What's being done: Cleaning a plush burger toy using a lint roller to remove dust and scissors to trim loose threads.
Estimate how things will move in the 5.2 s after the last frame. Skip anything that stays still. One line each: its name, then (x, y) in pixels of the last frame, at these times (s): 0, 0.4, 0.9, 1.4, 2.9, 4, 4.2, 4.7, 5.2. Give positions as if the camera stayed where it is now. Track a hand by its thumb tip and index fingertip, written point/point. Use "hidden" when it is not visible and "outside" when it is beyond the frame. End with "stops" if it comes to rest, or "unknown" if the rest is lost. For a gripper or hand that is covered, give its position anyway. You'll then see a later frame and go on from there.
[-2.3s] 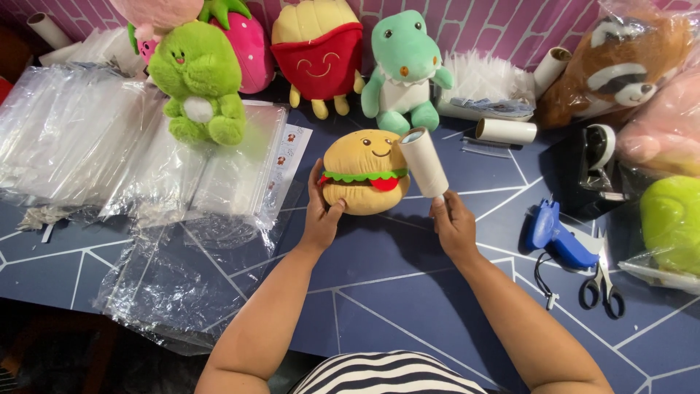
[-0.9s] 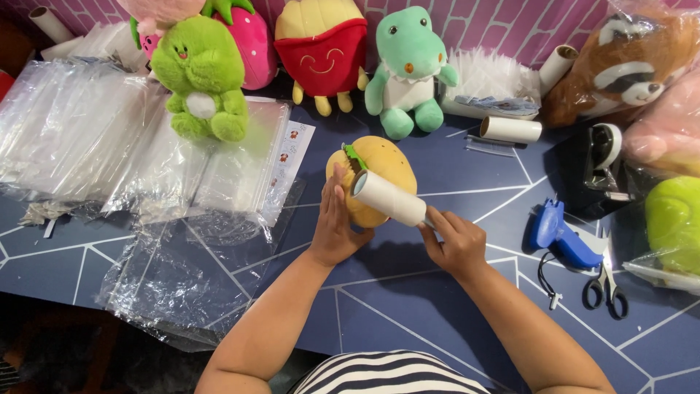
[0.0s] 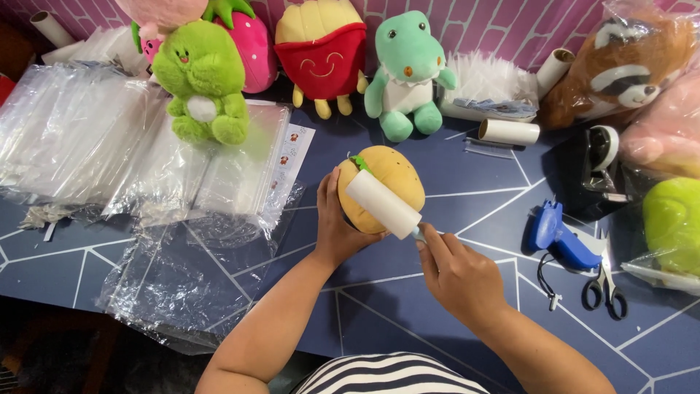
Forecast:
plush burger toy: (381, 188) (385, 191) (396, 206) (394, 206) (385, 203) (379, 194) (378, 193) (380, 195) (386, 198)
lint roller with light blue handle: (387, 207) (396, 197) (416, 188) (427, 174) (421, 174) (419, 176) (396, 197) (402, 189) (413, 179)
left hand: (390, 234)/(334, 167) (396, 238)/(347, 173) (406, 247)/(378, 194) (388, 243)/(363, 189) (390, 231)/(345, 176) (388, 242)/(349, 173) (379, 220)/(332, 173) (385, 235)/(342, 172) (389, 241)/(362, 187)
right hand: (421, 246)/(424, 228) (424, 237)/(431, 219) (445, 229)/(454, 218) (455, 214)/(463, 206) (445, 214)/(452, 204) (444, 214)/(450, 206) (423, 235)/(430, 223) (428, 229)/(437, 219) (437, 219)/(446, 209)

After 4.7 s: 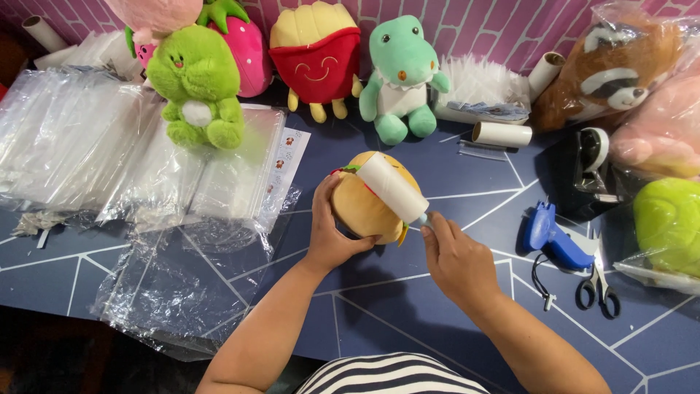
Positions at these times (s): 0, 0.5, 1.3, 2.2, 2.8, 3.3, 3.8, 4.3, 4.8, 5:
plush burger toy: (375, 198) (381, 201) (369, 199) (371, 200) (387, 200) (382, 206) (366, 195) (364, 193) (358, 193) (357, 190)
lint roller with light blue handle: (397, 192) (408, 181) (416, 170) (401, 184) (382, 205) (405, 185) (392, 191) (395, 192) (397, 203) (375, 233)
left hand: (380, 237)/(337, 175) (384, 243)/(357, 190) (356, 205)/(328, 184) (381, 238)/(341, 188) (390, 248)/(348, 190) (387, 255)/(351, 192) (349, 202)/(330, 183) (324, 192)/(328, 183) (312, 185)/(340, 185) (313, 183)/(339, 190)
right hand: (423, 231)/(432, 221) (432, 222)/(441, 211) (435, 206)/(429, 199) (430, 219)/(433, 206) (415, 240)/(421, 226) (433, 223)/(439, 210) (421, 230)/(427, 216) (425, 223)/(427, 210) (426, 226)/(421, 211) (406, 243)/(405, 227)

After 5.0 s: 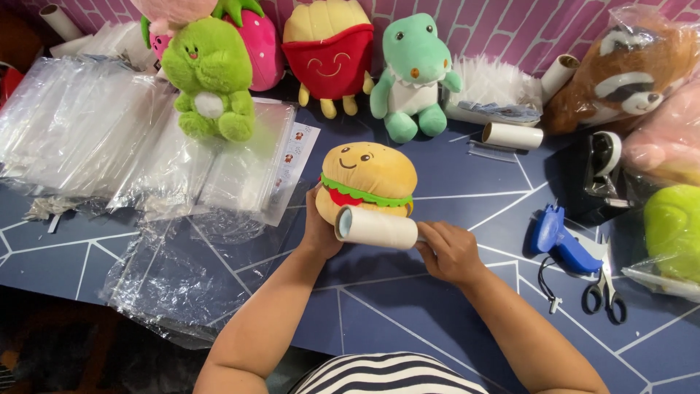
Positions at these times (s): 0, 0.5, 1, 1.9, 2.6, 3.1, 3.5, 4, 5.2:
plush burger toy: (366, 185) (359, 188) (370, 193) (386, 195) (383, 192) stops
lint roller with light blue handle: (383, 229) (399, 250) (457, 193) (445, 159) (426, 169) (439, 161) (450, 154) (408, 204) (391, 231)
left hand: (323, 177)/(348, 185) (315, 184)/(350, 188) (320, 197)/(337, 189) (392, 243)/(351, 167) (388, 234)/(339, 164) (392, 233)/(335, 166) (390, 234)/(336, 167) (386, 232)/(332, 167) (399, 239)/(357, 161)
right hand: (414, 239)/(414, 223) (427, 235)/(418, 227) (453, 217)/(430, 215) (440, 206)/(430, 198) (434, 196)/(423, 208) (449, 195)/(435, 202) (461, 189)/(452, 186) (432, 217)/(440, 204) (426, 236)/(433, 222)

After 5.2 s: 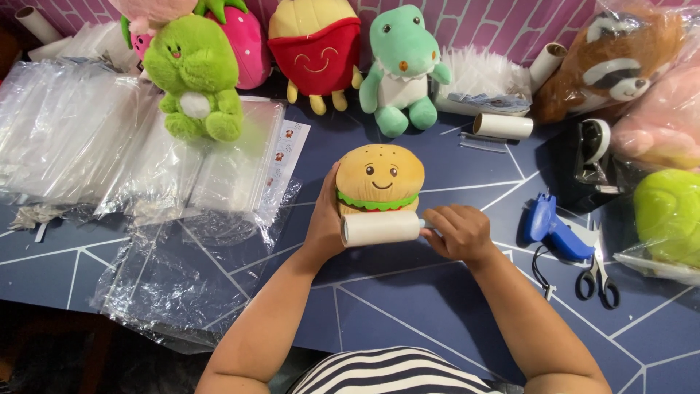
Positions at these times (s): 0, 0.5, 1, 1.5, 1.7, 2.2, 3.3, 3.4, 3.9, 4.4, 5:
lint roller with light blue handle: (386, 228) (404, 203) (433, 184) (411, 214) (398, 202) (392, 207) (419, 194) (408, 208) (430, 194) stops
left hand: (394, 235)/(349, 158) (383, 230)/(335, 155) (382, 241)/(344, 165) (379, 234)/(336, 165) (383, 223)/(328, 164) (378, 222)/(327, 164) (383, 233)/(336, 160) (380, 232)/(333, 161) (382, 238)/(341, 162) stops
right hand: (421, 231)/(428, 217) (427, 208)/(425, 195) (459, 193)/(448, 181) (439, 221)/(443, 202) (427, 216)/(435, 201) (420, 217)/(429, 205) (444, 202)/(436, 190) (431, 209)/(427, 198) (453, 201)/(440, 192) stops

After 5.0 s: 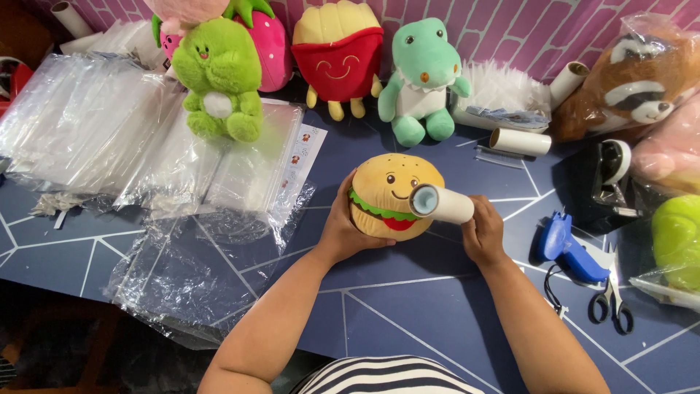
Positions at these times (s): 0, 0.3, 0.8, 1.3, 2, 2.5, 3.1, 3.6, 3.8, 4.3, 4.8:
lint roller with light blue handle: (446, 205) (419, 224) (436, 197) (424, 222) (399, 224) (407, 214) (463, 191) (425, 220) (423, 236) (415, 216) (415, 212)
left hand: (397, 248)/(356, 167) (389, 238)/(346, 168) (390, 238)/(343, 164) (395, 244)/(351, 170) (395, 234)/(351, 171) (388, 235)/(345, 169) (392, 242)/(352, 163) (390, 241)/(354, 165) (390, 239)/(350, 165) (392, 228)/(350, 170) (397, 230)/(355, 173)
right hand: (470, 213)/(459, 202) (444, 226)/(443, 212) (459, 212)/(453, 208) (451, 232)/(452, 214) (431, 235)/(440, 223) (436, 227)/(442, 213) (480, 207)/(473, 194) (450, 210)/(447, 203) (447, 225)/(447, 213) (443, 224)/(446, 204) (444, 222)/(445, 203)

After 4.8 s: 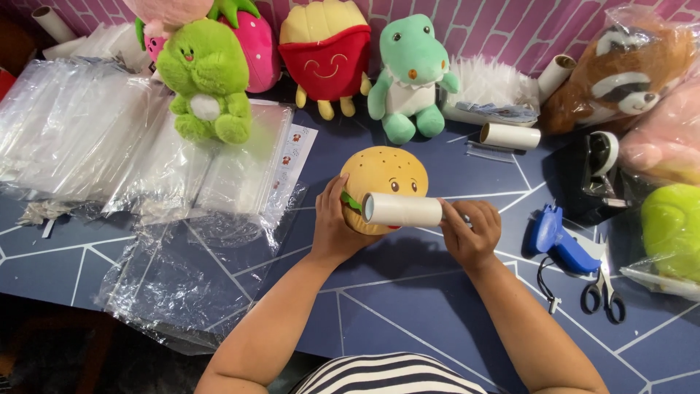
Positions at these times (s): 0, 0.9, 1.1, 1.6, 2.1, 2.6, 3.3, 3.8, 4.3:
plush burger toy: (384, 188) (385, 193) (385, 193) (387, 208) (386, 206) (388, 203) (387, 203) (374, 204) (373, 206)
lint roller with light blue handle: (408, 210) (452, 165) (453, 165) (451, 172) stops
left hand: (390, 229)/(347, 173) (381, 244)/(343, 173) (383, 246)/(344, 173) (346, 197)/(355, 175) (336, 189)/(348, 171) (370, 209)/(346, 176) (368, 201)/(341, 174) (340, 199)/(323, 168) (374, 214)/(354, 181)
right hand: (437, 219)/(437, 200) (474, 192)/(472, 182) (466, 186)/(465, 182) (430, 201)/(422, 173) (404, 218)/(426, 172) (426, 204)/(436, 170) (436, 196)/(430, 169) (411, 211)/(418, 188) (402, 217)/(406, 213)

